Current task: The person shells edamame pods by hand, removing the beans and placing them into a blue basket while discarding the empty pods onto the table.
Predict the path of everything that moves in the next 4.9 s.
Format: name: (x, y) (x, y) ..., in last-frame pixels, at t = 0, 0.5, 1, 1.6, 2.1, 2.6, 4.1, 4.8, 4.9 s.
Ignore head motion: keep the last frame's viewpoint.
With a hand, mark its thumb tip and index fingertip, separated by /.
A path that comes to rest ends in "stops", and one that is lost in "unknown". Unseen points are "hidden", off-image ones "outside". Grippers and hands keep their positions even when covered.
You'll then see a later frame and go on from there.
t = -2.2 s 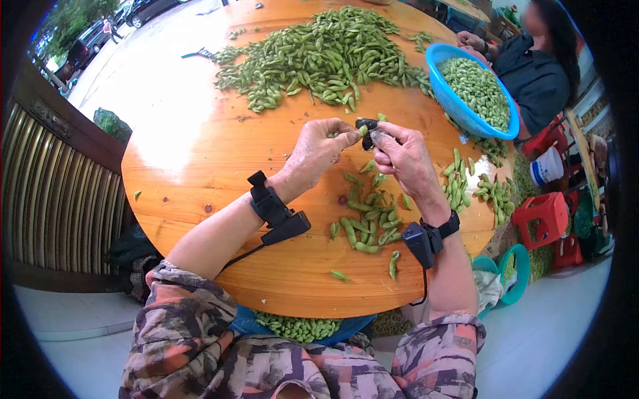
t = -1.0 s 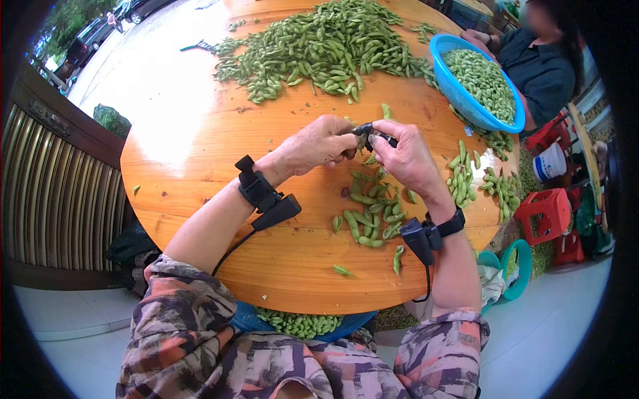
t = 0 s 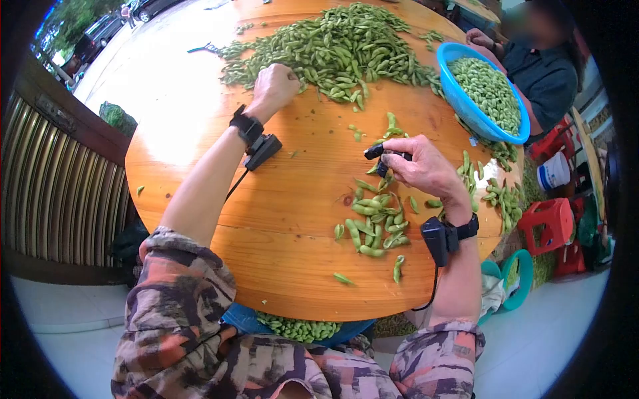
handful of green edamame pods: (294, 84) (370, 133) (369, 130) (374, 133) (370, 134) (374, 140) (372, 150) (366, 134) (369, 137)
left hand: (294, 83)/(290, 84) (361, 131)/(363, 134) (361, 135)/(355, 134) (363, 133)/(365, 126) (363, 138)/(364, 142) (365, 144)/(366, 147) (369, 146)/(371, 155) (362, 141)/(365, 139) (364, 146)/(368, 144)
right hand: (386, 158)/(376, 160) (381, 136)/(369, 132) (378, 137)/(366, 136) (379, 139)/(367, 136) (383, 137)/(369, 134) (384, 142)/(371, 140) (384, 150)/(378, 142) (383, 138)/(370, 132) (381, 140)/(369, 134)

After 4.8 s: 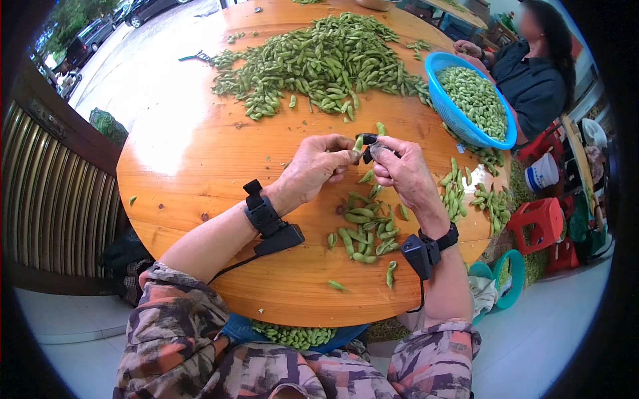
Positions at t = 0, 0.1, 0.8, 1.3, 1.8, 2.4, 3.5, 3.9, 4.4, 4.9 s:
handful of green edamame pods: (357, 145) (360, 148) (364, 148) (363, 156) (355, 146) (358, 150) (363, 153) (347, 171) hidden hidden
left hand: (354, 152)/(357, 150) (355, 157)/(360, 155) (357, 152)/(361, 157) (361, 157)/(367, 163) (355, 151)/(350, 155) (355, 155)/(347, 160) (356, 152)/(353, 161) (358, 150)/(361, 166) (337, 124)/(330, 150) (313, 335)/(315, 333)
right hand: (374, 149)/(361, 143) (372, 151)/(360, 145) (376, 146)/(364, 140) (373, 146)/(364, 140) (369, 153)/(355, 149) (367, 156)/(355, 150) (372, 156)/(359, 156) (380, 145)/(365, 138) (380, 145)/(371, 142) (382, 146)/(374, 145)

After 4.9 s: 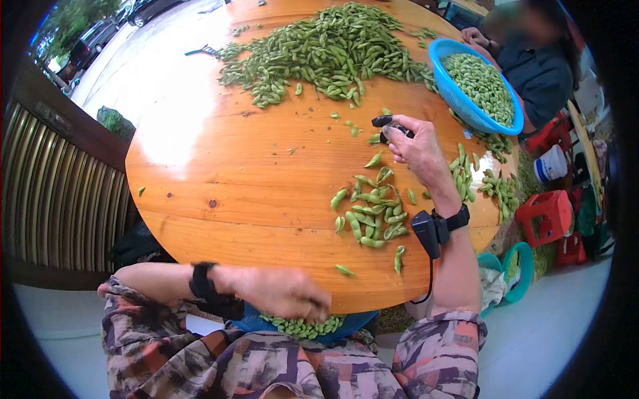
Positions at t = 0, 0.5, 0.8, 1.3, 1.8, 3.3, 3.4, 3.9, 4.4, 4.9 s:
green edamame pod: (338, 198) (339, 194) (342, 178) (368, 141) (362, 141) (362, 155) (361, 155) (362, 145) (360, 143) hidden
long green edamame pod: (353, 225) (353, 225) (329, 216) stops
left hand: (319, 320)/(321, 319) (334, 206)/(332, 195) (339, 180)/(339, 166) (363, 128)/(367, 142) (367, 149)/(363, 155) (361, 138)/(369, 155) (359, 140)/(368, 155) (356, 142)/(364, 146) (357, 144)/(366, 141) (350, 133)/(361, 132)
right hand: (387, 129)/(379, 129) (384, 132)/(377, 132) (382, 136)/(371, 133) (377, 127)/(366, 119) (370, 137)/(361, 126) (370, 135)/(365, 135) (369, 135)/(365, 135) (370, 136)/(367, 121) (372, 131)/(368, 117) (395, 119)/(394, 113)

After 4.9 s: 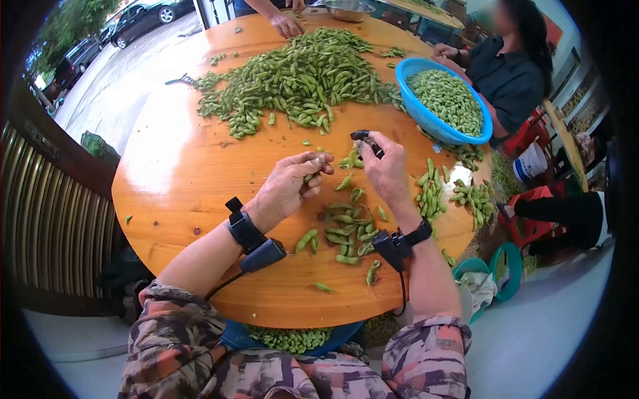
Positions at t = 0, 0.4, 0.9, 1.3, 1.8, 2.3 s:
left hand: (319, 160)/(329, 158) (314, 176)/(333, 169) (298, 129)/(310, 136) (314, 120)/(330, 116) (338, 86)/(364, 108) (324, 89)/(324, 88)
right hand: (361, 143)/(359, 137) (374, 144)/(375, 138) (356, 158)/(353, 155) (354, 178)/(353, 176) (379, 142)/(381, 140) (372, 146)/(375, 147)

